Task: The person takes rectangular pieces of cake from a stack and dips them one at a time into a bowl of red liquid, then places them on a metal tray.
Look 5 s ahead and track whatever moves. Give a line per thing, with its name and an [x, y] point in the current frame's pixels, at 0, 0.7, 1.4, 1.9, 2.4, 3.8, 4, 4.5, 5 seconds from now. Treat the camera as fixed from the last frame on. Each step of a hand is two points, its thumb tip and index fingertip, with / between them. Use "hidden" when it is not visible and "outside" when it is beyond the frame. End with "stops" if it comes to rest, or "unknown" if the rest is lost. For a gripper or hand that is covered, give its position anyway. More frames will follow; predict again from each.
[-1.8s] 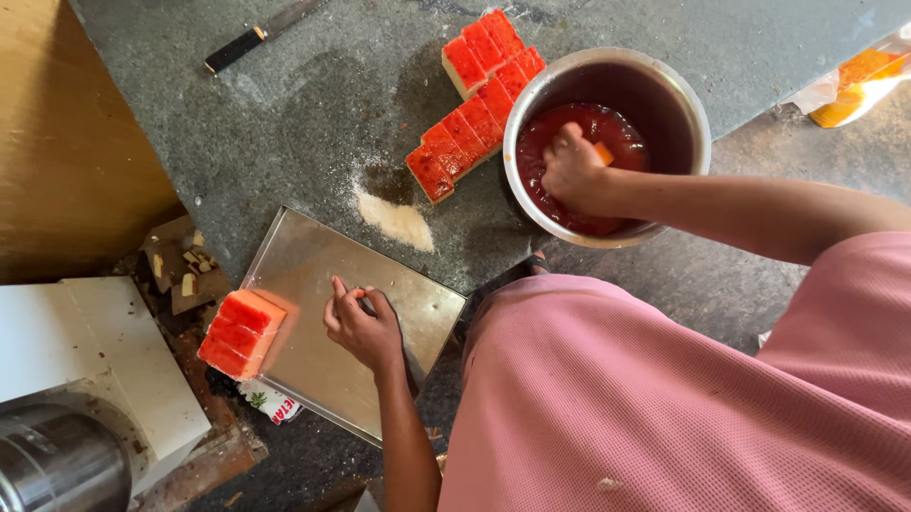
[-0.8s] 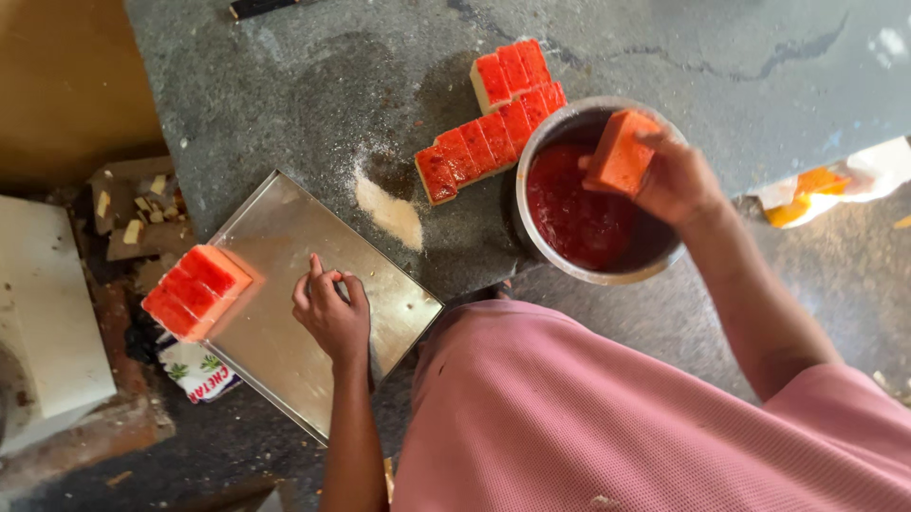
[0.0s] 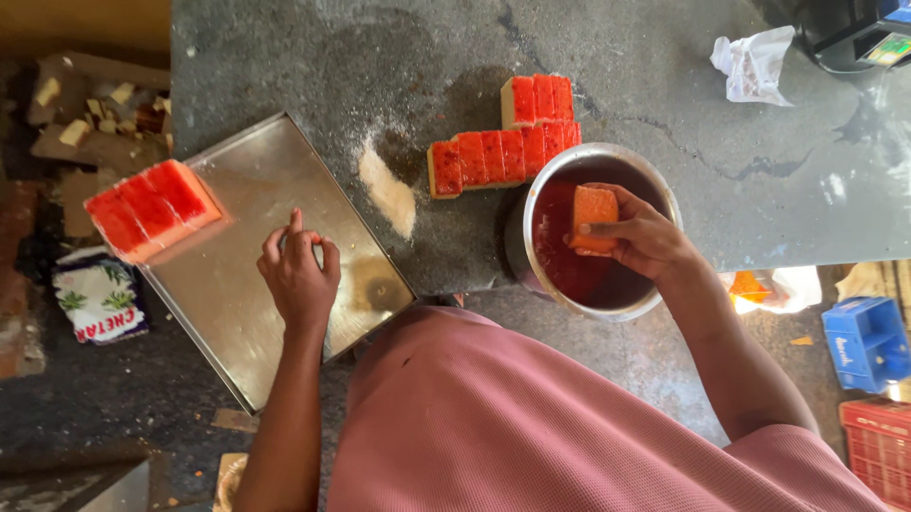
red-topped cake slice: [594, 219] [584, 254] [594, 253] [596, 258] [591, 265] [644, 255] [633, 254] [645, 231] [762, 202]
left hand: [324, 242]/[300, 214] [323, 241]/[314, 244] [322, 242]/[315, 250] [324, 241]/[316, 251] [324, 240]/[318, 245] [331, 240]/[319, 236] [329, 240]/[319, 241] stops
right hand: [590, 229]/[583, 190] [581, 266]/[566, 227] [593, 254]/[577, 223] [585, 243]/[572, 234] [580, 250]/[566, 242] [629, 255]/[644, 223] [622, 251]/[635, 219] [634, 238]/[649, 205] [748, 218]/[780, 181]

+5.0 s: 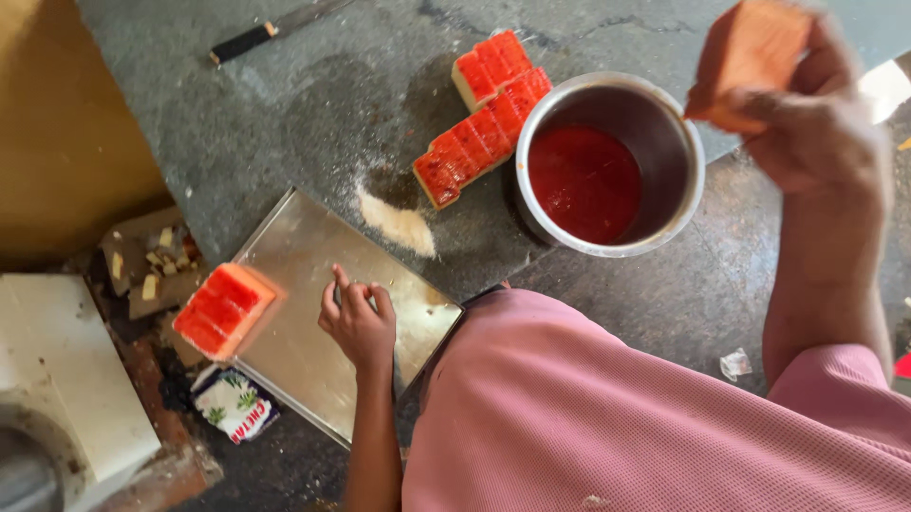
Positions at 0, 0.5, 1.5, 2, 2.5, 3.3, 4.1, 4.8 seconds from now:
red-topped cake slice: [749, 64] [680, 113] [668, 71] [669, 73] [638, 104] [383, 189] [371, 186] [287, 232]
right hand: [741, 88]/[760, 32] [658, 149]/[692, 68] [624, 120]/[674, 34] [630, 116]/[673, 47] [629, 120]/[650, 53] [394, 184]/[359, 131] [403, 178]/[342, 155] [312, 229]/[281, 173]

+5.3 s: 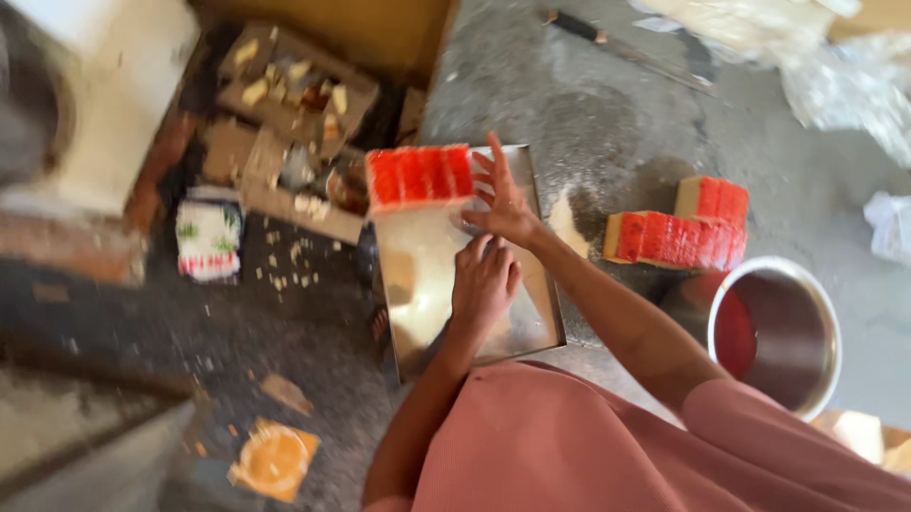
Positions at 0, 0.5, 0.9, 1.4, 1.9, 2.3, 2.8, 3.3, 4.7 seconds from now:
red-topped cake slice: [699, 198] [706, 185] [695, 180] [801, 298] [715, 324] [683, 316] [717, 326] [766, 325] [768, 317]
right hand: [468, 213]/[493, 137] [658, 184]/[677, 164] [663, 192]/[673, 177] [760, 305]/[788, 279] [695, 317]/[704, 302] [669, 329]/[670, 298] [709, 337]/[701, 304] [739, 338]/[741, 306] [759, 338]/[756, 307]

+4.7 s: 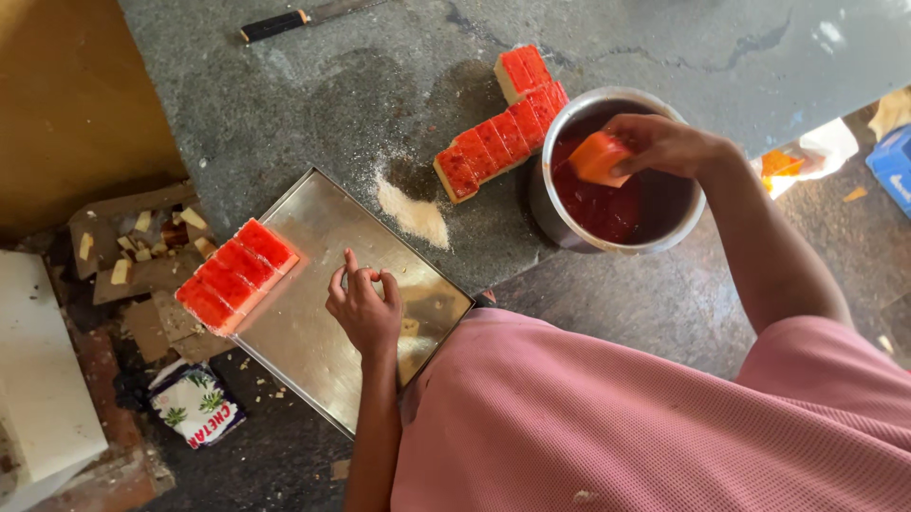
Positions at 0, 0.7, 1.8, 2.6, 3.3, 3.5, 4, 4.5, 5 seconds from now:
red-topped cake slice: [601, 158] [661, 142] [727, 85] [627, 184] [625, 147] [509, 155] [396, 197] [392, 171] [403, 206]
right hand: [616, 174]/[598, 149] [658, 158]/[651, 118] [717, 93]/[735, 63] [621, 182]/[630, 151] [608, 156]/[646, 97] [512, 173]/[525, 93] [405, 210]/[397, 164] [412, 173]/[375, 129] [425, 202]/[374, 181]

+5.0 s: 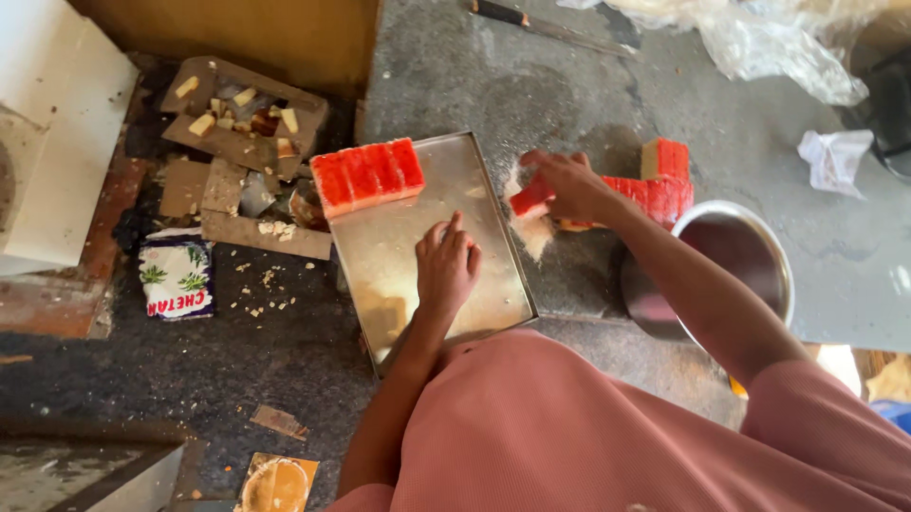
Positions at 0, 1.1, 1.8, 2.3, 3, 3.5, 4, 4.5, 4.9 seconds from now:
red-topped cake slice: [531, 201] [431, 165] stops
red-topped cake slice: [659, 159] [659, 159] [624, 158] [740, 163] [650, 268] [647, 277] [655, 278] [679, 273] [752, 261]
right hand: [546, 209]/[520, 167] [595, 124]/[597, 105] [612, 171]/[615, 139] [732, 178]/[727, 148] [643, 283]/[663, 249] [648, 288]/[648, 264] [663, 292]/[655, 266] [679, 288]/[681, 261] [758, 262]/[764, 237]

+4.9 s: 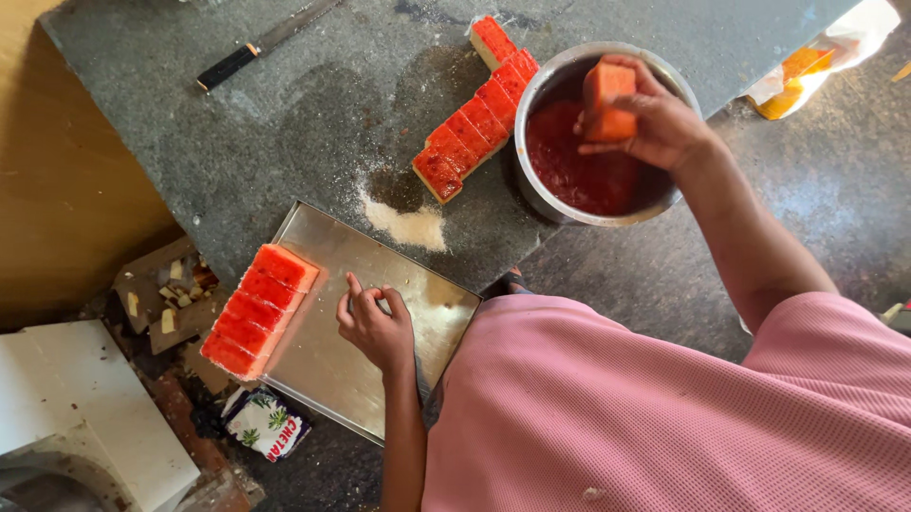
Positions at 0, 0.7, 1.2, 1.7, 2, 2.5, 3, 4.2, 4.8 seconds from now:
red-topped cake slice: [609, 102] [613, 129] [613, 153] [590, 130] [613, 118] [631, 113] [600, 132] [671, 41] [652, 58]
right hand: [610, 107]/[602, 69] [614, 161]/[587, 117] [622, 170]/[614, 159] [600, 143]/[579, 121] [617, 118]/[594, 96] [631, 118]/[612, 92] [612, 145]/[586, 91] [680, 53]/outside [635, 94]/[651, 13]

